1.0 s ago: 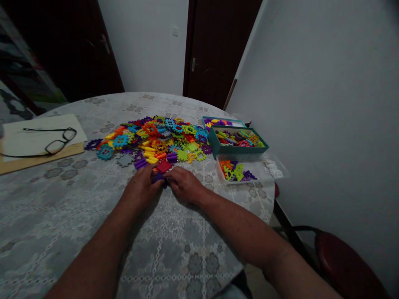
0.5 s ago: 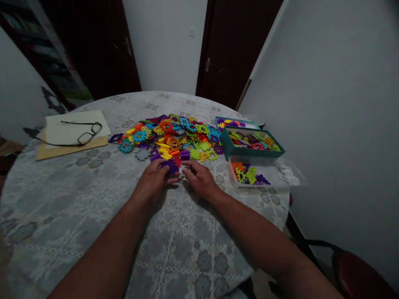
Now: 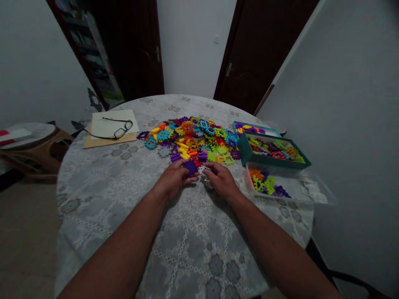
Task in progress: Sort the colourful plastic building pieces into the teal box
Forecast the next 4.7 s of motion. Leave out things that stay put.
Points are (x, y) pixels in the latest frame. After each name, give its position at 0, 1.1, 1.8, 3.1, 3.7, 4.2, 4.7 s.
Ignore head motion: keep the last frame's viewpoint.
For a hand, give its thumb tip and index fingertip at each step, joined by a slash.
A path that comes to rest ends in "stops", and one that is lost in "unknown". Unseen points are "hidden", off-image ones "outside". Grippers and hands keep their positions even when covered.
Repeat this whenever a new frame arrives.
purple square gear piece: (190, 167) (178, 158) (177, 159) (179, 162) hidden hidden hidden
red square gear piece: (197, 163) (197, 163) (193, 163) (185, 162) (185, 162) (181, 161) (182, 161)
left hand: (190, 174)/(192, 161) (181, 161)/(179, 156) (180, 158)/(179, 157) (187, 162)/(184, 157) stops
right hand: (203, 170)/(201, 166) (206, 171)/(203, 169) (202, 162)/(199, 163) (205, 163)/(204, 157) (209, 161)/(208, 153) (207, 161)/(204, 152) unknown

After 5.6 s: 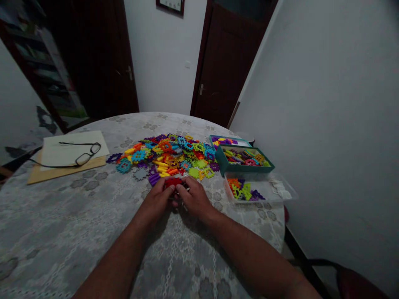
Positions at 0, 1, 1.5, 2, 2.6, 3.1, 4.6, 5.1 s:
lime green square gear piece: hidden hidden hidden (194, 173) (194, 173) (199, 167) (175, 178) (185, 177)
left hand: (178, 186)/(178, 181) (174, 185)/(172, 186) (175, 186)/(172, 186) (172, 185)/(171, 186) (168, 185)/(169, 186) (168, 186)/(169, 187) (172, 182)/(167, 184) (170, 185)/(164, 184)

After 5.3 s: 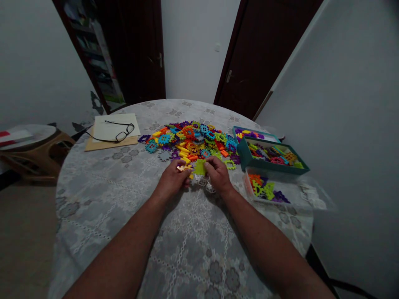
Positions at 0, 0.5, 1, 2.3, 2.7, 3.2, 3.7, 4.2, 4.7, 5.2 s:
lime green square gear piece: (200, 168) (191, 174) (196, 178) (187, 171) (186, 170) (190, 169) (180, 165) (173, 163) (178, 165) (184, 168)
small yellow piece: (184, 168) (189, 167) (213, 173) hidden hidden hidden hidden hidden hidden hidden
lime green open frame piece: (231, 165) (231, 165) hidden (228, 163) (211, 167) (195, 169) hidden hidden hidden hidden
left hand: (192, 169)/(187, 164) (198, 169)/(196, 164) (200, 175)/(199, 164) (185, 174)/(186, 162) (188, 174)/(189, 164) (194, 171)/(195, 166) (181, 163)/(180, 159) (173, 164)/(172, 158) (179, 166)/(178, 160) (184, 167)/(184, 161)
right hand: (204, 164)/(203, 164) (194, 168)/(193, 169) (219, 171)/(217, 169) (228, 168)/(230, 164) (209, 168)/(209, 161) (191, 179)/(193, 174) (197, 172)/(194, 165) (194, 177)/(194, 173) (201, 172)/(198, 167) (197, 174)/(195, 168)

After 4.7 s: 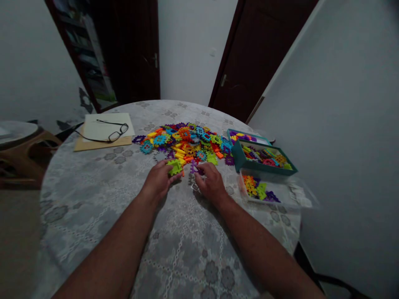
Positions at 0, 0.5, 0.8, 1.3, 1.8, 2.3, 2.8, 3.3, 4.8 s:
lime green square gear piece: (175, 167) (181, 169) (180, 168) (174, 165) (161, 162) (160, 163) (166, 163) (167, 164) (179, 168)
small purple connector piece: (196, 169) (192, 169) (204, 164) (269, 185) hidden hidden hidden hidden hidden
small orange connector piece: hidden hidden hidden (181, 171) (181, 171) (182, 177) (240, 177) hidden hidden
left hand: (176, 168)/(175, 161) (182, 168)/(181, 163) (182, 168)/(180, 163) (175, 164)/(172, 161) (160, 160)/(158, 158) (160, 160)/(158, 158) (165, 161)/(163, 159) (166, 162)/(165, 159) (179, 171)/(180, 162)
right hand: (198, 174)/(196, 169) (194, 176)/(193, 169) (206, 171)/(204, 165) (268, 187)/(267, 186) (198, 183)/(195, 177) (185, 181)/(185, 182) (242, 185)/(240, 185) (232, 179)/(230, 175) (204, 163)/(209, 154)

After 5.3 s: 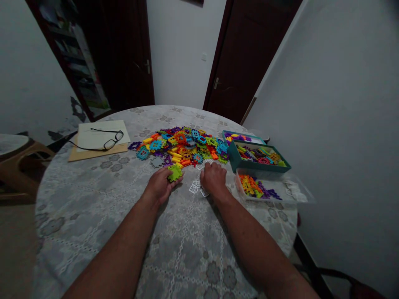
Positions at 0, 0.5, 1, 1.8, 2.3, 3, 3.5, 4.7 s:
lime green square gear piece: (175, 173) (177, 173) (176, 175) (184, 168) (188, 164) (267, 140) hidden hidden
dark purple frame piece: (216, 166) (205, 170) (186, 173) (185, 172) (191, 167) (265, 144) hidden hidden
left hand: (174, 174)/(174, 166) (176, 173)/(176, 167) (182, 172)/(182, 170) (189, 176)/(186, 166) (191, 173)/(188, 166) (190, 174)/(186, 170) (191, 174)/(186, 171) (178, 170)/(177, 168)
right hand: (204, 171)/(207, 167) (205, 173)/(208, 168) (183, 177)/(183, 168) (186, 171)/(183, 169) (188, 171)/(187, 162) (265, 143)/(268, 139) (267, 149)/(270, 146) (212, 155)/(210, 151)

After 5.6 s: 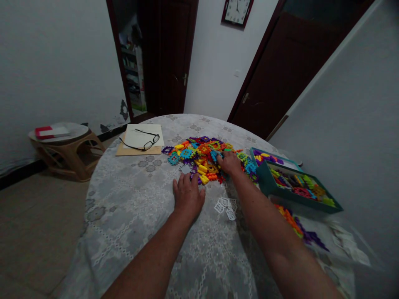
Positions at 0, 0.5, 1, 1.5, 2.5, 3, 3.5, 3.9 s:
light blue gear piece: (216, 156) (211, 173) (218, 185) (217, 191) (214, 196) (223, 190) (224, 205) (225, 206)
orange square gear piece: hidden hidden (174, 204) (202, 190) stops
left hand: (201, 189)/(198, 174) (207, 193)/(199, 176) (213, 202)/(215, 193) (203, 180)/(204, 178) (206, 205)/(200, 181) (216, 195)/(219, 185) (227, 202)/(229, 195) (230, 198)/(225, 197)
right hand: (219, 155)/(222, 155) (214, 177)/(216, 168) (225, 201)/(219, 191) (229, 197)/(227, 186) (228, 195)/(226, 185) (231, 194)/(229, 184) (229, 202)/(227, 200) (231, 198)/(225, 198)

